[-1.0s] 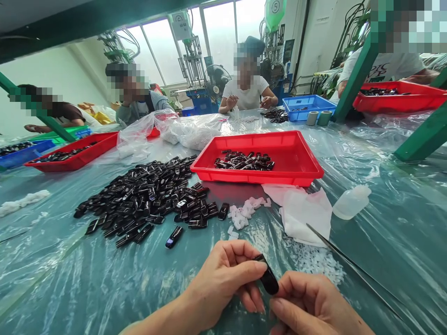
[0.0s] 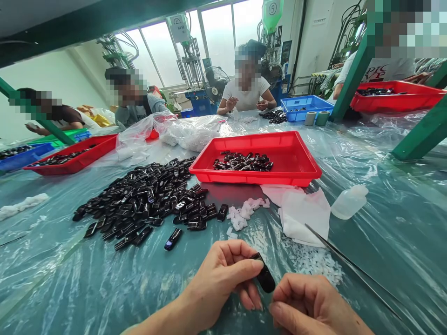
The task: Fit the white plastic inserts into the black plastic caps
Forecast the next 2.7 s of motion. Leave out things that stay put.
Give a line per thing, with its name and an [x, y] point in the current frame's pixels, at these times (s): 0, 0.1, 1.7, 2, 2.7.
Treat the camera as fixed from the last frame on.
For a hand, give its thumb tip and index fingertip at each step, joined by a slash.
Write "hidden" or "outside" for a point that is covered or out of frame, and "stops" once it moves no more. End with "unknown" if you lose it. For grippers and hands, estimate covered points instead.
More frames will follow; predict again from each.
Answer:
right hand: [270, 308]/[277, 320] [270, 308]/[276, 320] [265, 300]/[275, 313] unknown

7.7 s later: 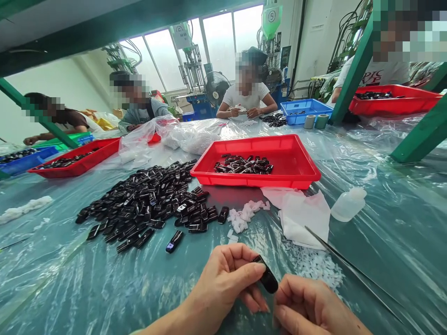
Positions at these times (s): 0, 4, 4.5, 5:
black plastic cap: [267, 275] [267, 270] [255, 265] [262, 276]
left hand: [269, 263]/[259, 265] [268, 257]/[263, 267] [258, 247]/[254, 257] [266, 262]/[262, 262]

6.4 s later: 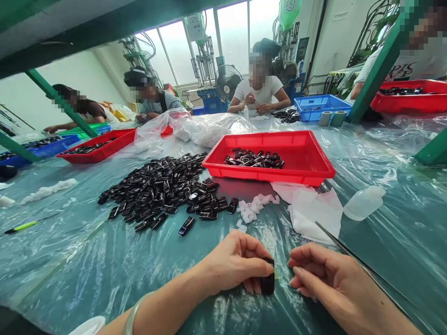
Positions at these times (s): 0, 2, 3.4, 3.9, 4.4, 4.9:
black plastic cap: [267, 277] [283, 286] [286, 298] [286, 294] [284, 291] [290, 298]
metal tweezers: [365, 268] [374, 227] hidden [382, 246] [356, 232] [325, 240]
left hand: [279, 270]/[273, 267] [294, 292]/[294, 286] [294, 304]/[299, 316] [297, 301]/[301, 310] [295, 290]/[301, 296] [298, 288]/[308, 302]
right hand: [290, 263]/[291, 268] [348, 239]/[343, 222] unknown

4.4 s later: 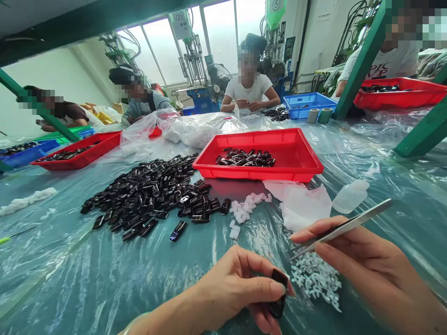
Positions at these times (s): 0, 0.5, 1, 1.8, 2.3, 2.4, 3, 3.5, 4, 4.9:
black plastic cap: [277, 292] [284, 298] [284, 298] [285, 299] [284, 298] [285, 297] [285, 298] [290, 309] [290, 306] [292, 302]
metal tweezers: [342, 228] [314, 238] [308, 242] [308, 242] [310, 241] [309, 241] [309, 242] [341, 219] [353, 241] [353, 241]
small white plastic insert: hidden hidden hidden hidden hidden hidden hidden [295, 287] [294, 284] [291, 276]
left hand: [288, 290]/[294, 295] [290, 287]/[301, 300] [289, 286]/[301, 298] [291, 289]/[303, 301] [289, 286]/[301, 299] [290, 286]/[302, 298] [290, 286]/[302, 299] [302, 327]/[311, 310] [300, 320]/[314, 308] [294, 303]/[321, 294]
right hand: [314, 246]/[307, 235] [301, 251]/[299, 246] [294, 252]/[293, 252] [293, 255]/[294, 256] [294, 252]/[294, 254] [294, 252]/[294, 253] [296, 253]/[296, 255] [337, 231]/[357, 245] [317, 270]/[304, 273] [311, 281]/[290, 286]

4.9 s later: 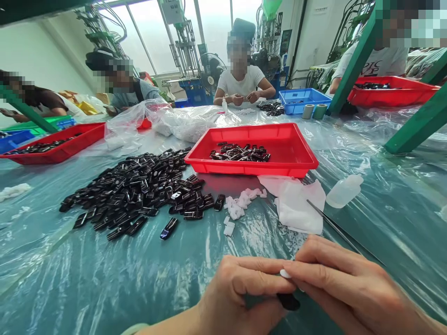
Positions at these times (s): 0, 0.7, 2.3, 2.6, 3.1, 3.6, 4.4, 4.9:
black plastic cap: [287, 301] [281, 291] [280, 284] [286, 295] [290, 303] [291, 303] [292, 304] [294, 309]
small white plastic insert: [286, 274] [289, 287] [281, 278] [287, 289] [292, 297] [292, 297] [293, 298] [296, 303]
translucent squeeze bottle: [344, 191] [344, 191] hidden [327, 227] [308, 260] [310, 265] [312, 266] [309, 267]
left hand: [289, 301]/[317, 291] [298, 303]/[314, 303] [290, 298]/[294, 284] [299, 314]/[302, 297] [308, 325]/[315, 328] [306, 324]/[311, 325] [310, 326]/outside [309, 330]/outside
right hand: [306, 278]/[285, 284] [302, 283]/[295, 291] unknown

